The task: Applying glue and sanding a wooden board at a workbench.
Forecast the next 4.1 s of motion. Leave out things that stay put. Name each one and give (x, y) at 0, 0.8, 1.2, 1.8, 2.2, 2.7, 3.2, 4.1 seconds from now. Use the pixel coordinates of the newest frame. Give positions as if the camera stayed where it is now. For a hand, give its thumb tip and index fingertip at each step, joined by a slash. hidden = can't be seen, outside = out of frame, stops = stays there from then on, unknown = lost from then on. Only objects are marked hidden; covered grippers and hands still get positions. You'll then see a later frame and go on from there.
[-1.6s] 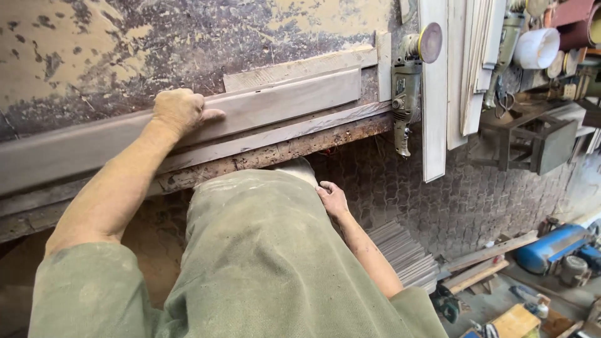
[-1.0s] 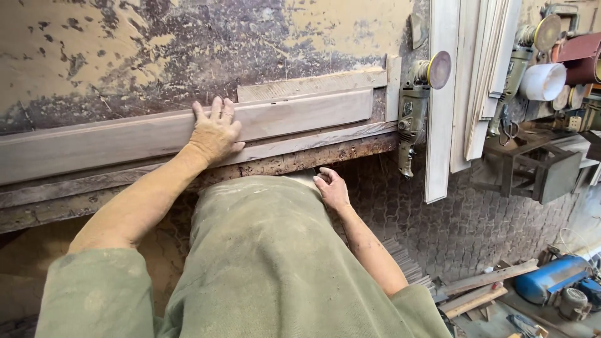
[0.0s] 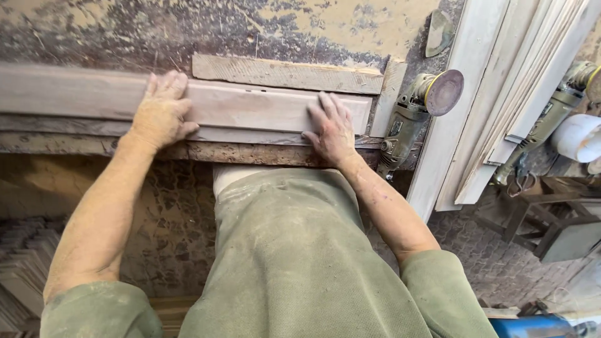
long pale wooden board: (183, 101) (244, 97) (173, 109) stops
white plastic tub of sawdust: (579, 138) (579, 138) (600, 144) (418, 67) (338, 50) (342, 33) stops
small white glue bottle: hidden outside outside (425, 77) (326, 53) (298, 86) (270, 120) (114, 168)
left hand: (197, 129)/(185, 115) (237, 107)/(219, 92) (203, 112)/(179, 107) (250, 150)/(231, 131) (221, 195)/(209, 191) (215, 200)/(205, 201) (242, 163)/(234, 154) (138, 162)/(139, 168)
right hand: (307, 137)/(309, 108) (576, 155)/(586, 155) (573, 158)/(571, 163) (420, 108)/(423, 106) (338, 97)/(349, 81) (336, 63)/(329, 49) (283, 112)/(279, 109) (274, 133)/(264, 101)

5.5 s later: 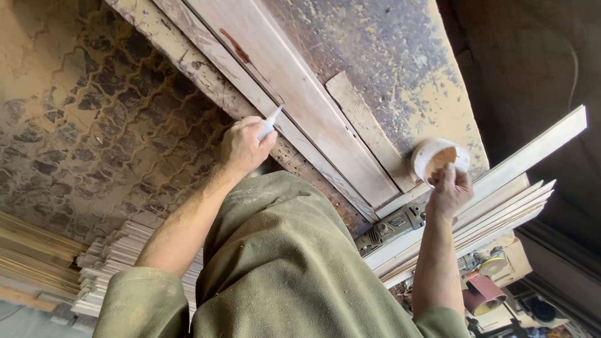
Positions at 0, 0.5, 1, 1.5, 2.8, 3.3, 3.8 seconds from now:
long pale wooden board: (291, 89) (291, 89) (291, 89) (291, 89) (328, 147) (293, 104) (281, 112)
small white glue bottle: (266, 127) (264, 142) (232, 157) (145, 128) (347, 150) (344, 143) (324, 134)
left hand: (272, 130)/(262, 135) (271, 147)/(263, 149) (240, 163)/(232, 159) (153, 132)/(150, 127) (346, 160)/(349, 144) (344, 151)/(348, 132) (328, 140)/(328, 128)
right hand: (453, 166)/(448, 170) (434, 165)/(434, 162) (360, 159)/(361, 157) (218, 117)/(253, 84) (353, 201)/(378, 191) (340, 184)/(355, 175) (353, 188)/(366, 183)

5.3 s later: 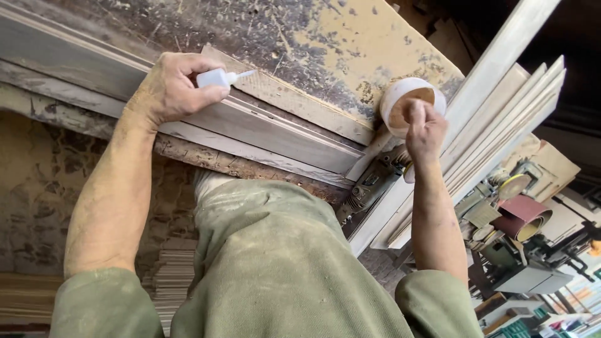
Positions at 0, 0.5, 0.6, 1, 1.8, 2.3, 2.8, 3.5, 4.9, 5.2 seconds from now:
long pale wooden board: (178, 96) (165, 98) (163, 100) (166, 92) (166, 89) (165, 83) (167, 83) (185, 83) (200, 93) (187, 92)
small white glue bottle: (217, 80) (217, 80) (217, 80) (217, 74) (218, 71) (216, 90) (231, 103) (247, 105) (242, 88) (237, 88)
left hand: (220, 89)/(221, 76) (225, 90)/(222, 79) (223, 91)/(221, 79) (221, 85)/(218, 76) (226, 86)/(225, 67) (224, 103)/(219, 77) (234, 115)/(232, 97) (243, 117)/(243, 108) (246, 102)/(251, 83) (244, 100)/(247, 82)
right hand: (401, 107)/(402, 103) (408, 105)/(405, 107) (372, 109)/(372, 110) (262, 117)/(268, 110) (263, 108)/(270, 114) (270, 109)/(277, 115) (275, 110)/(271, 109) (274, 112)/(270, 107) (413, 104)/(411, 103) (362, 109)/(359, 111)

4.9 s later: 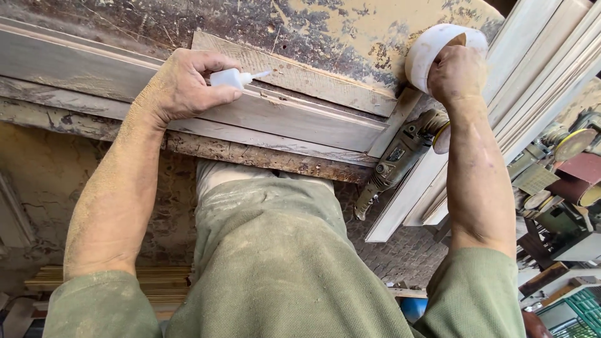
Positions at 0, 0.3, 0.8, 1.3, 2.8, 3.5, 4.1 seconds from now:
long pale wooden board: (188, 92) (175, 92) (175, 83) (180, 82) (196, 74) (192, 73) (189, 76)
small white glue bottle: (230, 80) (226, 79) (231, 72) (229, 68) (257, 90) (254, 89) (224, 71)
left hand: (237, 94)/(240, 72) (234, 92)/(236, 71) (238, 87)/(240, 64) (239, 83)/(239, 59) (255, 102)/(253, 89) (253, 102)/(250, 89) (227, 75)/(230, 58)
right hand: (437, 64)/(435, 63) (372, 81)/(368, 84) (286, 92)/(283, 90) (289, 94)/(290, 95) (312, 96)/(312, 94) (313, 97)/(313, 95) (308, 107)/(318, 103)

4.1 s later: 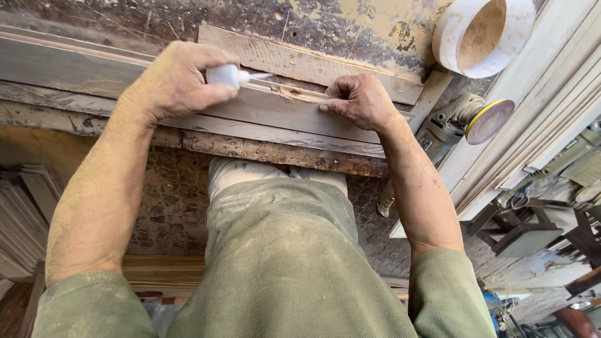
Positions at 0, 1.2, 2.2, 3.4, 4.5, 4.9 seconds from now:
long pale wooden board: (193, 84) (191, 91) (180, 98) (171, 94) (180, 88) (190, 84)
small white glue bottle: (226, 77) (231, 75) (222, 86) (220, 81) (222, 99) (239, 98)
left hand: (228, 82)/(232, 62) (234, 92)/(240, 64) (227, 102)/(233, 72) (226, 98)/(234, 71) (228, 107)/(223, 98) (241, 109)/(234, 101)
right hand: (320, 106)/(332, 100) (277, 96)/(306, 96) (495, 43)/(488, 51) (269, 99)/(280, 102) (279, 96)/(276, 94) (283, 94)/(278, 91)

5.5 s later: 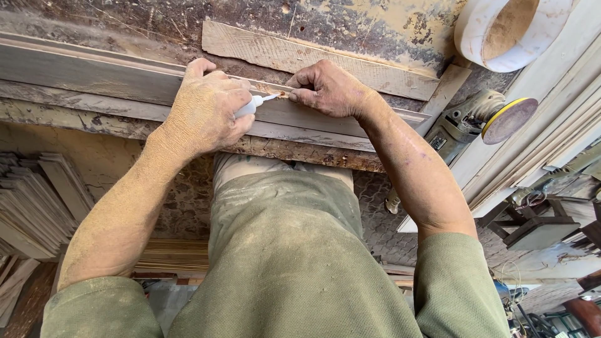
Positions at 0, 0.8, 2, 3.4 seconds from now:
long pale wooden board: (202, 90) (205, 91) (206, 98) (223, 84)
small white glue bottle: (248, 105) (245, 104) (221, 76) (252, 99)
left hand: (249, 117)/(242, 108) (244, 116)/(238, 107) (231, 91)/(232, 66) (256, 104)/(255, 87)
right hand: (292, 97)/(290, 94) (292, 97)/(289, 95) (319, 138)/(340, 110) (337, 116)/(353, 87)

